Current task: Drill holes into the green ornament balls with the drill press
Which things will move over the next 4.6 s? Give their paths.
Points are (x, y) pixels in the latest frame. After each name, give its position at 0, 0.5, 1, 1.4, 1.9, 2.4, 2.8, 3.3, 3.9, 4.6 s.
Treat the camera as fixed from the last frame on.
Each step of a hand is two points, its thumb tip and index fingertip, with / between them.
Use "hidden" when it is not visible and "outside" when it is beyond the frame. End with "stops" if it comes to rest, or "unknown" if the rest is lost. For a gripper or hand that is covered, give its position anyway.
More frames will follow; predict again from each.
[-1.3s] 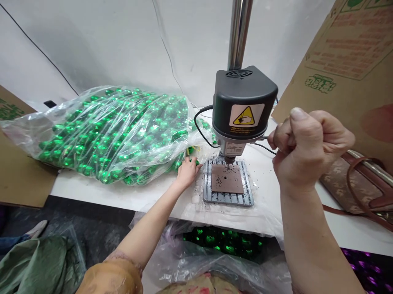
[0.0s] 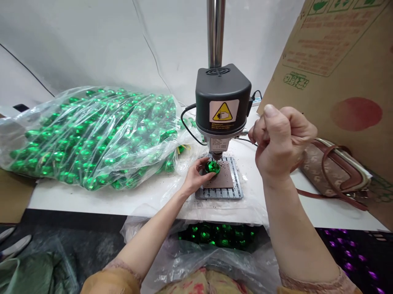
green ornament ball: (213, 167) (217, 170) (217, 170) (217, 171) (217, 170) (217, 170) (216, 233) hidden hidden hidden
green ornament ball: (181, 149) (181, 149) (181, 149) (181, 149) (181, 149) (181, 149) (181, 149) (183, 152) (186, 154) (199, 159)
left hand: (215, 172)/(210, 158) (223, 175)/(216, 162) (223, 176)/(214, 163) (223, 177)/(215, 163) (223, 177)/(215, 164) (223, 176)/(215, 163) (223, 254)/(226, 233) (190, 152)/(191, 149) (189, 163)/(191, 156) (198, 157)/(196, 149)
right hand: (269, 108)/(274, 140) (268, 108)/(272, 141) (267, 115)/(273, 147) (264, 131)/(274, 158) (258, 145)/(270, 167) (261, 115)/(271, 146) (263, 104)/(268, 132) (262, 105)/(269, 134) (264, 103)/(266, 135) (266, 104)/(268, 136)

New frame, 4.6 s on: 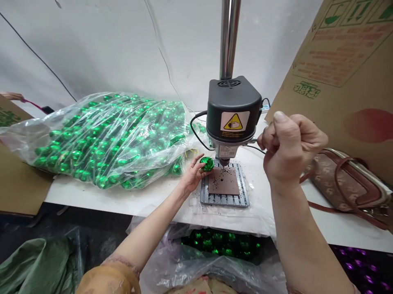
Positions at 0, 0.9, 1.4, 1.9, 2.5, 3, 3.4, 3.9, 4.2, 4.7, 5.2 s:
green ornament ball: (206, 164) (221, 172) (225, 176) (225, 176) (224, 175) (225, 175) (227, 235) hidden hidden hidden hidden
green ornament ball: hidden hidden hidden hidden hidden hidden hidden hidden hidden (198, 154) (203, 168)
left hand: (206, 162)/(203, 154) (222, 178)/(219, 164) (230, 182)/(223, 169) (230, 181)/(222, 169) (229, 182)/(222, 170) (229, 181)/(222, 170) (236, 253)/(232, 230) (198, 156)/(200, 154) (196, 146)/(199, 142) (201, 155)/(200, 148) (200, 162)/(203, 161)
right hand: (276, 115)/(279, 145) (278, 116)/(280, 147) (278, 118)/(281, 149) (277, 133)/(285, 162) (269, 151)/(279, 174) (264, 162)/(275, 182) (273, 114)/(280, 142) (272, 117)/(281, 145) (273, 117)/(280, 146) (274, 117)/(276, 147) (277, 118)/(278, 147)

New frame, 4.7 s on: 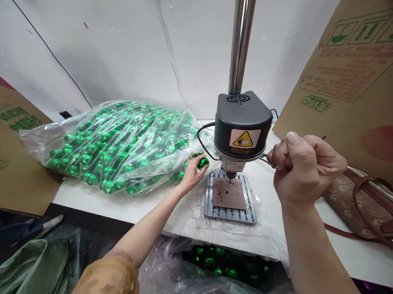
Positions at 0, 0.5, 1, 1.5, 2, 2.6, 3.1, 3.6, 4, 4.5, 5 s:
green ornament ball: (203, 163) (208, 178) (212, 185) (223, 185) (230, 187) (230, 188) (230, 188) (229, 188) hidden hidden hidden
green ornament ball: hidden (204, 156) (204, 156) (204, 156) (204, 156) (204, 156) (204, 156) (204, 156) (204, 156) (205, 164) (207, 171)
left hand: (207, 165)/(206, 157) (205, 172)/(209, 171) (216, 185)/(213, 175) (227, 189)/(222, 177) (235, 195)/(229, 181) (234, 195)/(228, 180) (234, 196)/(228, 180) (235, 195)/(227, 181) (237, 279)/(229, 248) (211, 157)/(213, 149) (202, 155)/(205, 146)
right hand: (287, 136)/(289, 166) (290, 136)/(291, 166) (292, 137)/(296, 169) (292, 138)/(297, 169) (293, 138)/(296, 169) (288, 161)/(297, 187) (281, 172)/(290, 195) (284, 144)/(291, 175) (286, 133)/(293, 162) (287, 134)/(289, 163) (289, 134)/(291, 166)

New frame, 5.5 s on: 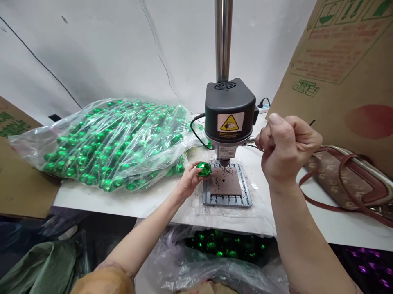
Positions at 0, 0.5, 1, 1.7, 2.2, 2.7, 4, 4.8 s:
green ornament ball: (203, 169) (219, 173) (227, 176) (224, 175) (224, 175) (224, 175) hidden hidden
left hand: (202, 168)/(202, 162) (221, 178)/(217, 165) (231, 183)/(223, 170) stops
right hand: (271, 116)/(273, 147) (273, 117)/(275, 147) (273, 118)/(278, 148) (269, 140)/(281, 165) (266, 153)/(278, 175) unknown

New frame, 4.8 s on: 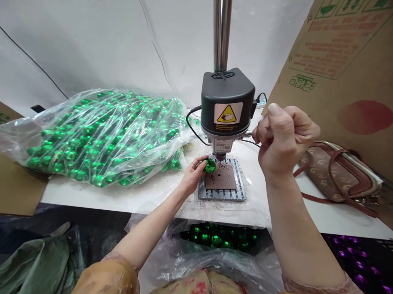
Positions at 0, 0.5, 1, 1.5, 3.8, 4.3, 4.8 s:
green ornament ball: (209, 167) (215, 167) (220, 171) (221, 170) hidden hidden hidden
left hand: (207, 161)/(208, 157) (218, 170)/(214, 158) (224, 178)/(219, 164) (226, 176)/(219, 165) unknown
right hand: (271, 106)/(273, 138) (273, 108)/(275, 138) (272, 108)/(275, 140) (270, 119)/(277, 150) (266, 111)/(274, 140) (266, 113)/(274, 140) (269, 113)/(278, 141)

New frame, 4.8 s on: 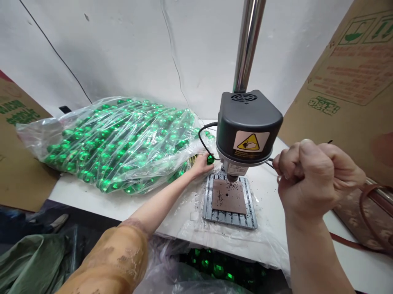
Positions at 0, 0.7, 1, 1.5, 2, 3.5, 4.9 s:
drill press feed lever: (272, 160) (276, 165) (278, 166) (279, 166) (279, 166) (274, 168) (275, 163)
green ornament ball: (209, 159) (215, 184) (221, 188) (227, 188) (230, 189) (230, 190) hidden
left hand: (217, 163)/(214, 155) (220, 184)/(216, 177) (225, 185)/(222, 178) (232, 194)/(227, 180) (234, 196)/(229, 181) (235, 196)/(229, 183) (208, 163)/(212, 155)
right hand: (301, 145)/(311, 178) (304, 143)/(306, 177) (307, 143)/(307, 177) (307, 144)/(300, 175) (305, 150)/(305, 182) (293, 171)/(300, 202) (301, 143)/(303, 177)

